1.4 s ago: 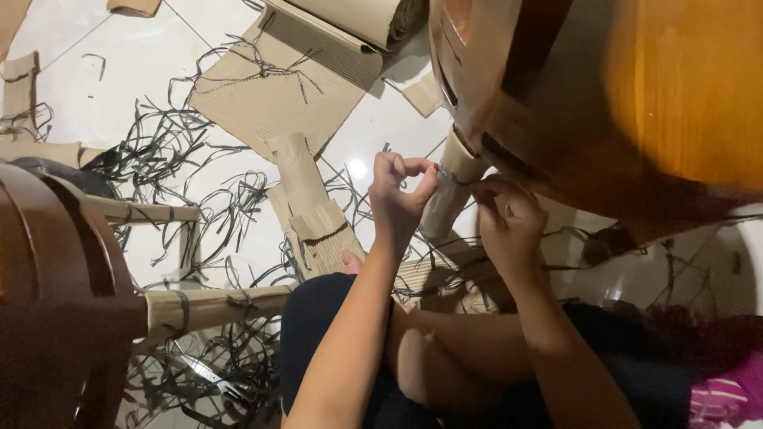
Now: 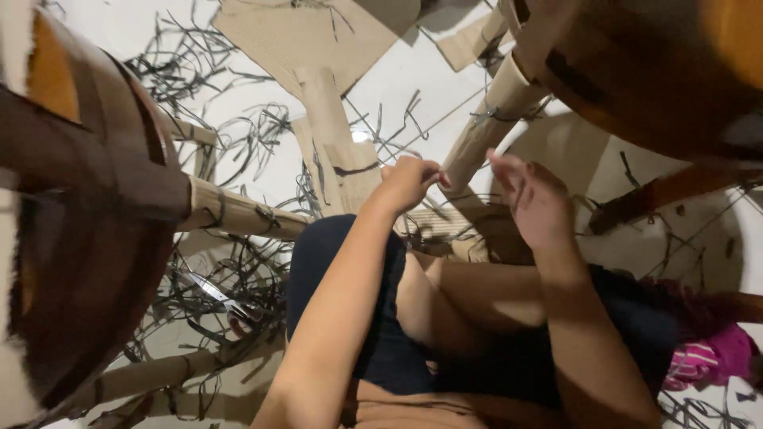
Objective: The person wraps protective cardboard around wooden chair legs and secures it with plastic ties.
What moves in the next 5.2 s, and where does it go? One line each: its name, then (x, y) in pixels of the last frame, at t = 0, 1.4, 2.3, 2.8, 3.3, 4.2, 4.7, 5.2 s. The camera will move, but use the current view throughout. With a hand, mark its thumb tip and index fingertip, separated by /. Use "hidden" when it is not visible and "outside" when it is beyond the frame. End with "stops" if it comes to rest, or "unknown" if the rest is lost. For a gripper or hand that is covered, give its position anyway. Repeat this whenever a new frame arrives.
black plastic tie: (490, 116) (487, 129) (485, 131) (484, 128) (494, 119) stops
black plastic tie: hidden hidden hidden hidden (462, 173) (481, 166) (480, 165) (476, 162)
left hand: (441, 175)/(446, 181) (450, 119)/(455, 143) (454, 101)/(469, 120) (430, 121)/(435, 112) (446, 162)/(442, 145) (472, 171)/(476, 164) (478, 172)/(484, 166) (476, 153)/(477, 151)
right hand: (508, 165)/(520, 188) (510, 136)/(513, 139) (509, 146)/(507, 153) (500, 156)/(505, 157) (492, 194)/(488, 181) (479, 175)/(478, 174) (476, 175)/(476, 172) (482, 171)/(474, 168)

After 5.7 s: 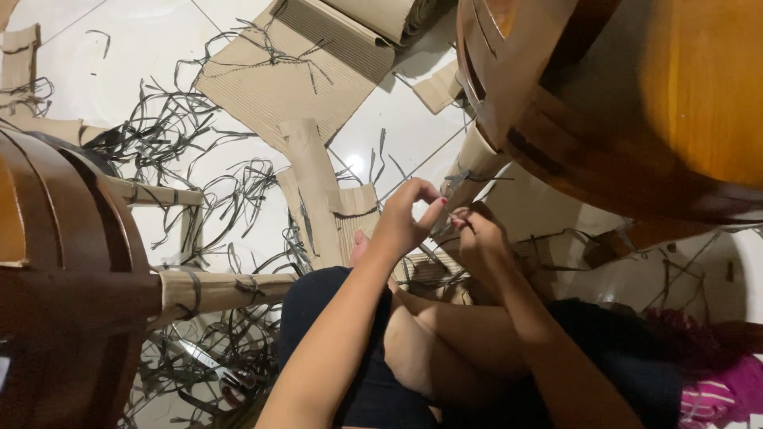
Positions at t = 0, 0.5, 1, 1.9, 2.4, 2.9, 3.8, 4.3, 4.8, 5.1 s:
black plastic tie: (451, 211) (453, 204) (462, 202) (467, 209) (455, 209) (456, 208) (456, 207) (449, 204) (449, 209) (450, 212)
left hand: (446, 204)/(438, 199) (428, 201)/(435, 211) (449, 209)/(447, 217) (463, 209)/(462, 219) (449, 201)/(451, 199) (453, 208)/(450, 206) (455, 202)/(449, 207) (446, 222)/(438, 194) (443, 216)/(429, 188) (448, 218)/(426, 191)
right hand: (456, 223)/(454, 222) (477, 210)/(474, 210) (479, 199)/(476, 199) (472, 216)/(481, 205) (465, 210)/(459, 212) (465, 217)/(461, 214) (460, 216)/(453, 216) (458, 212)/(452, 211) (451, 213)/(455, 209) (449, 214)/(453, 208)

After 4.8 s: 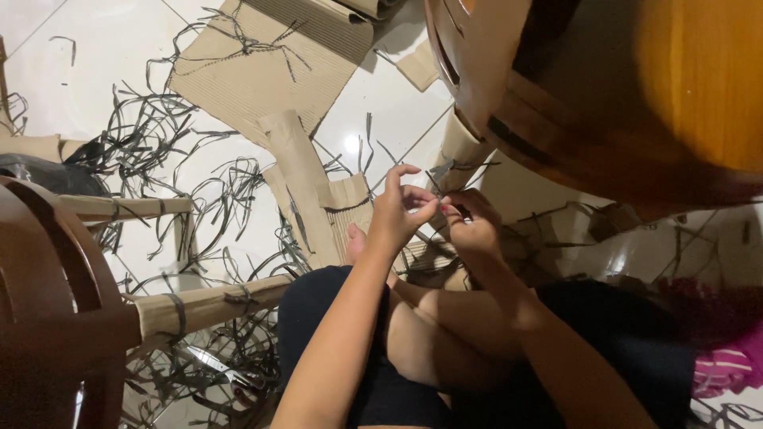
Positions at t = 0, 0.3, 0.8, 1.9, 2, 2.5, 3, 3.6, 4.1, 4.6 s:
black plastic tie: hidden hidden hidden hidden hidden (412, 233) (416, 223) (453, 225) (468, 218) hidden
left hand: (433, 205)/(416, 176) (439, 206)/(416, 178) (434, 207)/(413, 182) (415, 197)/(399, 185) (402, 203)/(395, 190) (400, 236)/(402, 226) (419, 241)/(420, 244) (427, 227)/(425, 242) (404, 267)/(396, 253) (408, 193)/(406, 159)
right hand: (443, 199)/(447, 195) (442, 200)/(446, 193) (441, 205)/(446, 198) (462, 218)/(464, 208) (454, 231)/(457, 227) (419, 242)/(424, 240) (464, 221)/(462, 232) (488, 234)/(483, 220) (554, 179)/(542, 185) (491, 171)/(488, 176)

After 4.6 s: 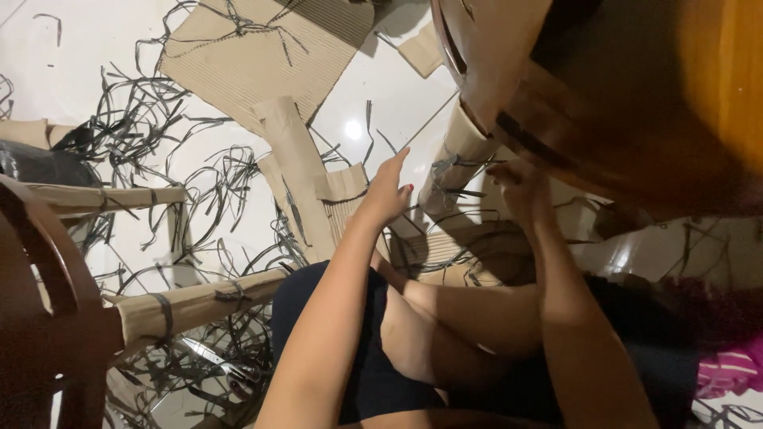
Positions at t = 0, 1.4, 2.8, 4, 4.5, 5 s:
left hand: (409, 186)/(407, 151) (417, 186)/(421, 184) (409, 191)/(388, 162) (406, 232)/(411, 234) (445, 226)/(445, 235) (435, 219)/(438, 216)
right hand: (496, 164)/(492, 170) (471, 189)/(465, 185) (478, 181)/(469, 177) (469, 221)/(467, 216) (445, 257)/(453, 252) (434, 224)/(448, 209)

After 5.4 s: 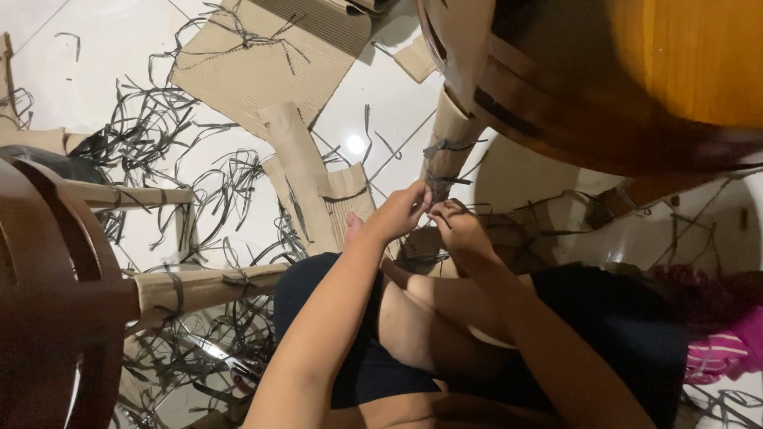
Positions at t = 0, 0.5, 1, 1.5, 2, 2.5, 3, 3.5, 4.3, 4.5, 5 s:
black plastic tie: (429, 207) (423, 205) (424, 212) (428, 202) (443, 200) (441, 201) (437, 199) (432, 202) stops
left hand: (429, 206)/(425, 200) (418, 195)/(418, 192) (409, 213)/(416, 215) (398, 208)/(405, 205) (430, 198)/(429, 202) stops
right hand: (429, 217)/(433, 207) (427, 218)/(424, 214) (438, 219)/(432, 217) (461, 192)/(461, 196) (463, 198)/(462, 201) (455, 196)/(452, 194) (450, 202)/(447, 199) (428, 211)/(429, 210) (420, 215)/(425, 211) (419, 220)/(426, 216) (422, 215)/(422, 228)

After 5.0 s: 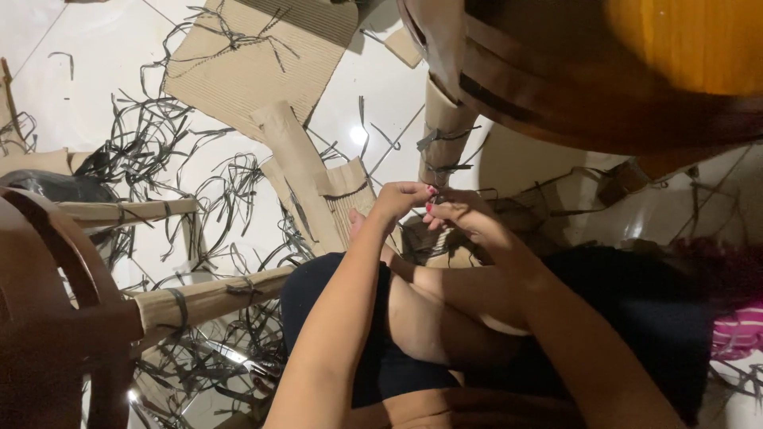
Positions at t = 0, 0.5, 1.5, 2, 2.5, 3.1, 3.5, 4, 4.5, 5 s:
right hand: (425, 206)/(426, 219) (446, 218)/(446, 216) (433, 200)/(437, 195) (433, 201)/(434, 207) (436, 193)/(437, 193) (433, 193)/(440, 189) (435, 197)/(438, 195) (429, 193)/(437, 187) (430, 197)/(432, 195) (433, 190)/(436, 189)

